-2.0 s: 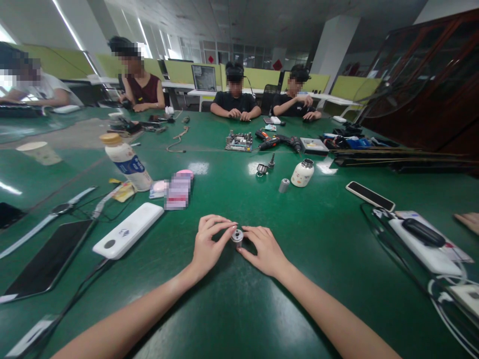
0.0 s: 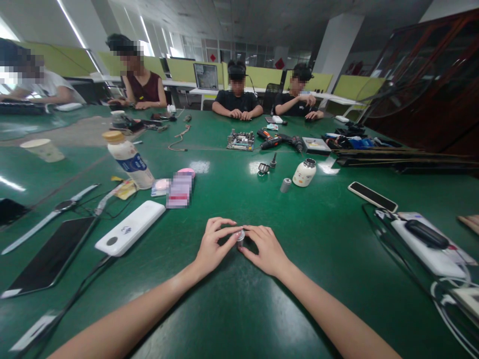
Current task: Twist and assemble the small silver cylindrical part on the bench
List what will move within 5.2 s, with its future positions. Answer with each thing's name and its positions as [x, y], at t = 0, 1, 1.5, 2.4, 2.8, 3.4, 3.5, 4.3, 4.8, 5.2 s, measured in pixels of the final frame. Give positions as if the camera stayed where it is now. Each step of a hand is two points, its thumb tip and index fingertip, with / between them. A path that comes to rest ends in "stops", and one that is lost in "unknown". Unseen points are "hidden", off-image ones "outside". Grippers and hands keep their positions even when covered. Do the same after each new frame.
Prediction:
left hand: [237, 234]/[242, 230] [238, 235]/[241, 234] [236, 234]/[238, 233] [230, 230]/[228, 226] [236, 234]/[241, 231] [241, 237]/[244, 236] [241, 237]/[243, 235] [241, 239]/[240, 239] [240, 237]/[245, 230] [240, 237]/[242, 235]

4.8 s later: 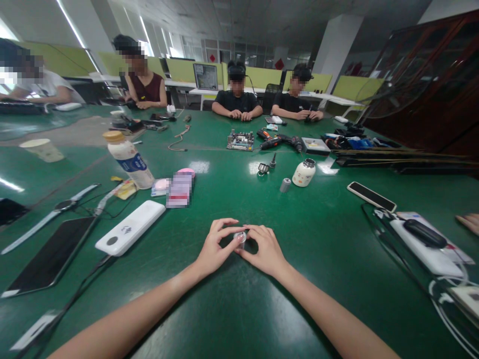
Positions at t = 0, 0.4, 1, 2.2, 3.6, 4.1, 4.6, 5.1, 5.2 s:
left hand: [240, 237]/[244, 230] [240, 237]/[242, 235] [230, 229]/[231, 227] [239, 236]/[243, 232] [239, 236]/[241, 235] [237, 238]/[239, 236] [238, 238]/[238, 236] [233, 230]/[228, 232] [233, 231]/[228, 233]

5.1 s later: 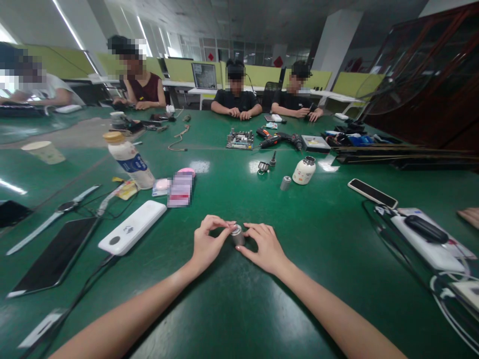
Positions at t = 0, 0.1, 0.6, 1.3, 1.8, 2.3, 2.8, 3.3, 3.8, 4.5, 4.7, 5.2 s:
left hand: [234, 228]/[228, 230] [234, 229]/[229, 232] [229, 224]/[227, 224] [237, 234]/[238, 230] [237, 234]/[243, 230] [210, 200]/[199, 184] [230, 222]/[231, 205] [240, 233]/[245, 227] [231, 219]/[234, 216] [233, 219]/[236, 215] [239, 223]/[243, 221] [243, 229]/[247, 221]
right hand: [239, 249]/[242, 239] [239, 249]/[242, 239] [241, 247]/[243, 238] [242, 247]/[242, 237] [242, 247]/[241, 236] [241, 247]/[242, 238] [241, 247]/[241, 236] [234, 244]/[240, 231] [239, 241]/[239, 226] [240, 239]/[248, 225] [239, 240]/[245, 227] [242, 238]/[245, 221]

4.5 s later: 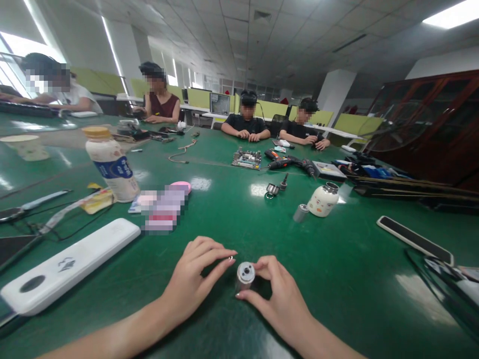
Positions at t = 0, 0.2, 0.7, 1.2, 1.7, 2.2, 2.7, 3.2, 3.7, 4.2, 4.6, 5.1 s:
small silver cylindrical motor: [245, 277] [243, 280] [243, 281] [243, 284] [245, 284] [243, 276] [247, 288] [249, 289] [249, 289] [247, 285] [248, 289] [250, 291]
left hand: [231, 264]/[237, 257] [242, 274]/[248, 270] [246, 284]/[253, 269] [250, 303]/[251, 277] [249, 303]/[253, 272] [244, 292]/[248, 267] [249, 306]/[258, 278] [251, 310]/[258, 286] [249, 311]/[256, 281] [248, 304]/[256, 278] [248, 307]/[262, 276] [249, 312]/[262, 282]
right hand: [239, 296]/[252, 274] [237, 300]/[249, 277] [242, 297]/[250, 267] [246, 277]/[242, 275] [264, 255]/[262, 257] [266, 256]/[263, 255] [248, 279]/[244, 277] [250, 285]/[251, 278] [264, 258]/[268, 265] [260, 267]/[268, 281] [255, 281]/[262, 299] [248, 284]/[259, 291]

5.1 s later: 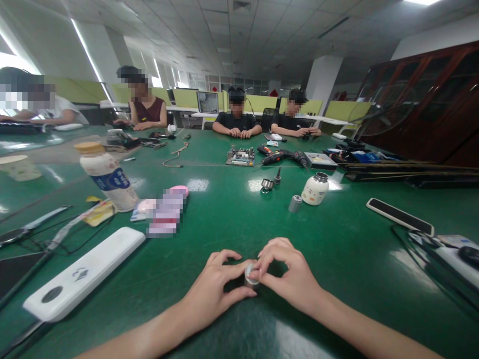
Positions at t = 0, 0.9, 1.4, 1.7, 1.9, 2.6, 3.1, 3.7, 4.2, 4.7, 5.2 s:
small silver cylindrical motor: [251, 277] [250, 273] [251, 275] [250, 277] [251, 277] [252, 277] [252, 277] [247, 268] [252, 277] stops
left hand: [253, 296]/[262, 269] [250, 286]/[255, 265] [251, 290]/[259, 265] [253, 293]/[261, 273] [253, 293]/[260, 275] [252, 293]/[261, 268] [251, 293]/[262, 270] [246, 282]/[253, 263] [251, 293]/[262, 269] [251, 294]/[264, 264] [250, 290]/[260, 265]
right hand: [249, 271]/[259, 276] [263, 250]/[265, 255] [258, 259]/[266, 270] [253, 273]/[258, 282] [254, 272]/[257, 279] [254, 271]/[257, 269] [255, 269]/[257, 276] [267, 246]/[272, 255] [255, 270]/[271, 291] [253, 273]/[266, 278] [262, 247]/[275, 255]

